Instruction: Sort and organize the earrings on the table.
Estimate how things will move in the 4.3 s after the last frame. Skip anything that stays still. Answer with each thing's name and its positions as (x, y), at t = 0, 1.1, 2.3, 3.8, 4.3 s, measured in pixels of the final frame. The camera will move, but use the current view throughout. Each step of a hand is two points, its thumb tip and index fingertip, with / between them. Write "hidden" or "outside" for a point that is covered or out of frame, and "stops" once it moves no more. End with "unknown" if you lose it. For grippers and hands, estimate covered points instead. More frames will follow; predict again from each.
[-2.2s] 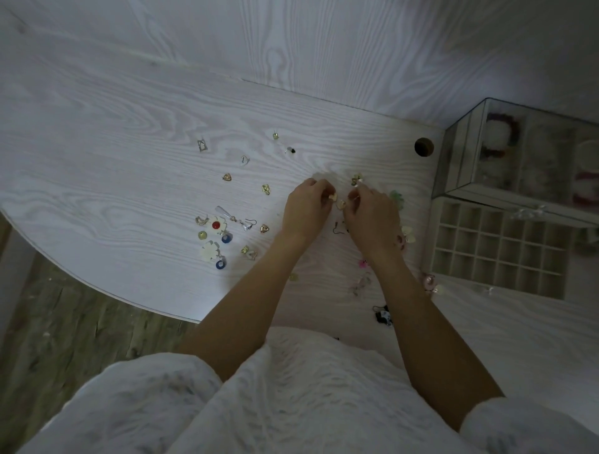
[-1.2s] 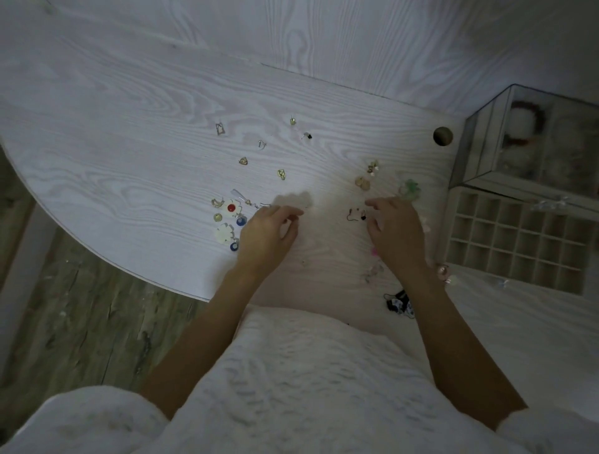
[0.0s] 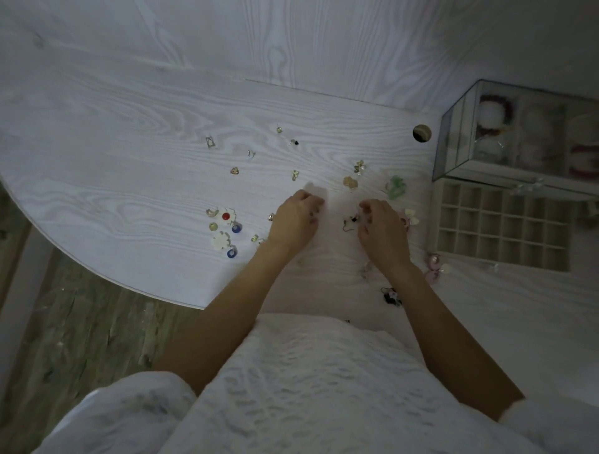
black stud earring: (355, 219) (354, 218) hidden (340, 242) (340, 242)
left hand: (310, 217)/(319, 200) (334, 227)/(332, 196) (234, 255)/(237, 243) (241, 179)/(234, 161) (284, 157)/(294, 151)
right hand: (365, 225)/(362, 206) (365, 222)/(360, 208) (351, 246)/(345, 245) (301, 149)/(290, 142) (343, 207)/(337, 201)

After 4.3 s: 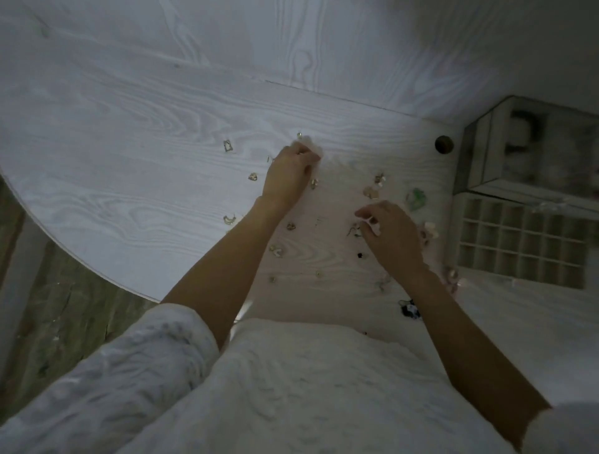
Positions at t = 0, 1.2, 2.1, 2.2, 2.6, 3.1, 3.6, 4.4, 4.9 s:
gold ornate earring: (314, 183) (314, 183) (315, 187) (313, 202) (323, 248) (326, 253) (308, 253) (352, 278) (367, 282)
left hand: (304, 165)/(315, 158) (349, 256)/(353, 246) (267, 261)/(264, 245) (273, 262)/(272, 246) (274, 253)/(275, 248) (262, 257)/(263, 244) (265, 267)/(264, 257) (290, 287)/(293, 282) (342, 283)/(351, 267)
right hand: (365, 220)/(359, 212) (376, 259)/(371, 244) (319, 188)/(312, 181) (318, 202)/(311, 199) (330, 248)/(327, 252) (331, 256)/(327, 253) (316, 265)/(312, 252) (353, 279)/(354, 276) (382, 284)/(376, 268)

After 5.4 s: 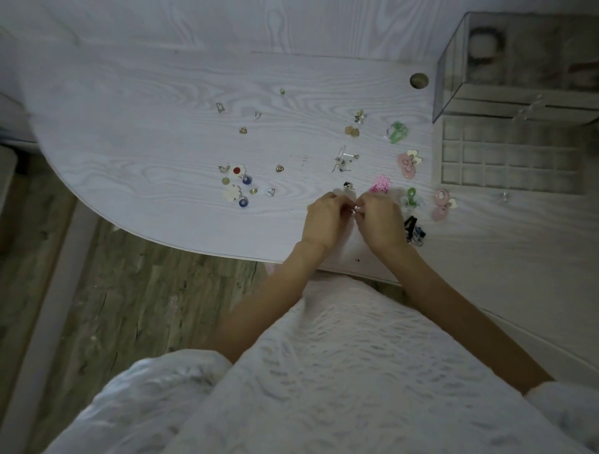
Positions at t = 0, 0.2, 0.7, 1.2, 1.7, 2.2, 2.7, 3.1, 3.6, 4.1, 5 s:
white flower earring with red center and blue drop: (238, 172) (238, 172) (238, 172) (241, 174) (291, 192) (385, 248) (375, 242) (370, 243) (352, 230) stops
white flower earring with red center and blue drop: (234, 194) (234, 194) (234, 194) (238, 203) (277, 213) (326, 235) (333, 237) (359, 241) hidden hidden hidden
yellow round stud earring: (226, 181) (226, 181) (226, 181) (226, 181) (226, 181) (226, 181) (226, 181) (226, 181) (224, 179) (222, 178) (319, 201)
yellow round stud earring: (309, 207) (309, 207) (309, 207) (309, 207) (309, 207) (309, 207) (309, 207) (309, 207) (309, 207) (303, 205) (324, 202)
left hand: (346, 209)/(352, 208) (344, 208)/(348, 199) (235, 209)/(224, 190) (241, 205)/(236, 198) (278, 217)/(277, 210) (328, 239)/(329, 232) (329, 240)/(332, 225) (355, 247)/(357, 230) (303, 223)/(305, 216) (224, 182)/(221, 175) (314, 203)/(315, 191)
right hand: (365, 209)/(361, 207) (365, 209)/(361, 204) (271, 183)/(260, 171) (245, 176)/(241, 166) (292, 199)/(291, 182) (381, 254)/(385, 239) (373, 251)/(376, 230) (368, 253)/(371, 231) (355, 221)/(353, 211) (308, 206)/(303, 206) (328, 202)/(325, 197)

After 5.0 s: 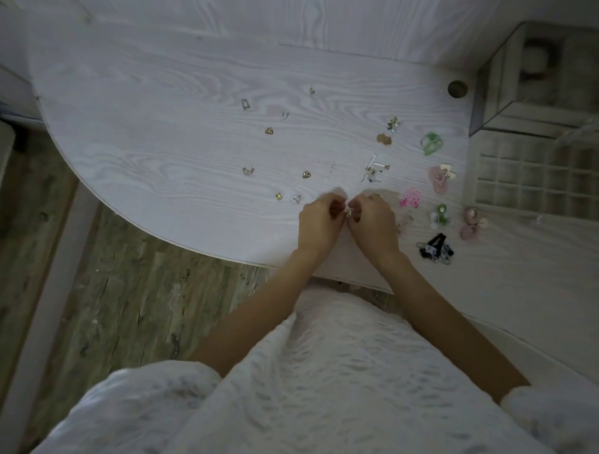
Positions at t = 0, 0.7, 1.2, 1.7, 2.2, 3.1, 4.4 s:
small silver earring: (297, 198) (297, 198) (297, 195) (329, 179) (354, 178) hidden hidden
small silver earring: (285, 114) (285, 114) (294, 128) (303, 142) (344, 167) hidden hidden
gold open-frame earring: (245, 104) (245, 104) (245, 104) (245, 104) (245, 104) (245, 104) (335, 144)
gold open-frame earring: (248, 170) (248, 170) (248, 170) (248, 170) (248, 170) hidden (273, 165)
left hand: (342, 214)/(343, 202) (245, 172)/(249, 165) (278, 120)/(279, 109) (301, 141)/(302, 140) (341, 163)/(342, 158) (250, 119)/(251, 113) (271, 174)/(270, 164)
right hand: (356, 214)/(352, 208) (305, 201)/(298, 189) (299, 192)/(300, 196) (333, 176)/(333, 179) (357, 179)/(358, 171) (327, 145)/(319, 129) (334, 142)/(329, 137)

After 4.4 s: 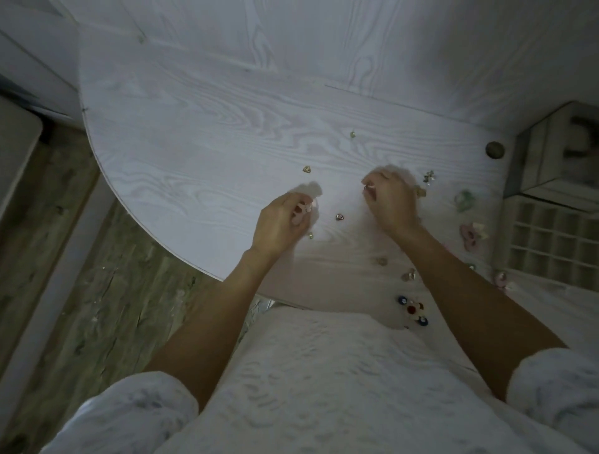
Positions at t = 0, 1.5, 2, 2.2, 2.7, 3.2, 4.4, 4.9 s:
gold open-frame earring: (369, 187) (386, 193) (394, 194) (393, 193) hidden hidden (392, 192) (392, 192)
gold open-frame earring: (310, 206) hidden (381, 192) (386, 190) hidden hidden (386, 189) (386, 189)
tiny gold stud earring: (353, 135) (353, 135) (353, 135) (353, 135) (353, 135) (335, 179) (368, 238) (367, 242)
tiny gold stud earring: (310, 235) (310, 235) (310, 235) (310, 235) (310, 235) (310, 235) (364, 238) (364, 240)
left hand: (307, 214)/(307, 204) (333, 187)/(342, 178) (376, 192)/(381, 180) (380, 193)/(385, 182) (290, 182)/(290, 171) (313, 220)/(309, 203) (359, 239)/(365, 234) (312, 197)/(314, 187)
right hand: (371, 188)/(366, 183) (400, 197)/(390, 192) (399, 194)/(401, 181) (399, 193)/(396, 185) (374, 158)/(365, 144) (346, 176)/(340, 180) (372, 242)/(366, 236) (351, 224)/(352, 210)

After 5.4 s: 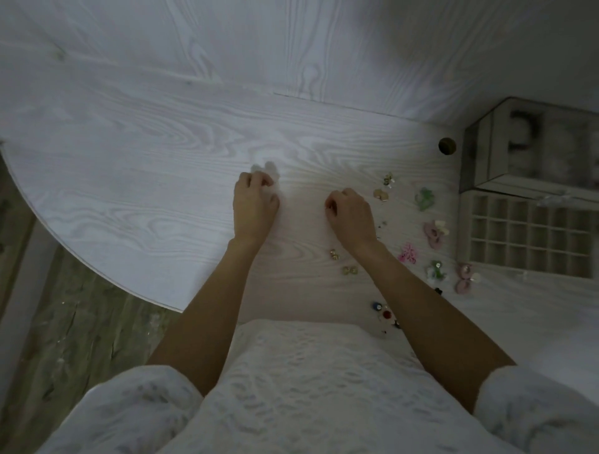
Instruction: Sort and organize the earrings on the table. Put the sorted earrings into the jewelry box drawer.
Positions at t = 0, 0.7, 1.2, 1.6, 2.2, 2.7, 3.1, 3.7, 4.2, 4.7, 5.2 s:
gold heart earring: (292, 198) (329, 216) stops
gold heart earring: (329, 207) (333, 215) (327, 217) (326, 222) stops
pink earring pair with cream bow: (465, 277) (465, 277) (465, 277) (465, 277) (465, 277) (464, 277) (474, 287) (479, 254) (483, 253) (475, 253) hidden
left hand: (273, 199)/(269, 186) (325, 217)/(331, 205) (322, 219)/(324, 211) (316, 215)/(313, 213) (455, 264)/(458, 247) (446, 289)/(449, 270) (476, 276)/(456, 267) (504, 264)/(497, 257) (485, 261)/(486, 245) (437, 237)/(434, 221) (428, 237)/(423, 231)
right hand: (332, 205)/(330, 208) (338, 211)/(336, 196) (332, 215)/(327, 201) (338, 219)/(332, 208) (500, 288)/(496, 280) (466, 288)/(478, 286) (478, 292)/(481, 294) (485, 257)/(483, 251) (495, 263)/(493, 249) (490, 260)/(484, 246) (444, 241)/(445, 233)

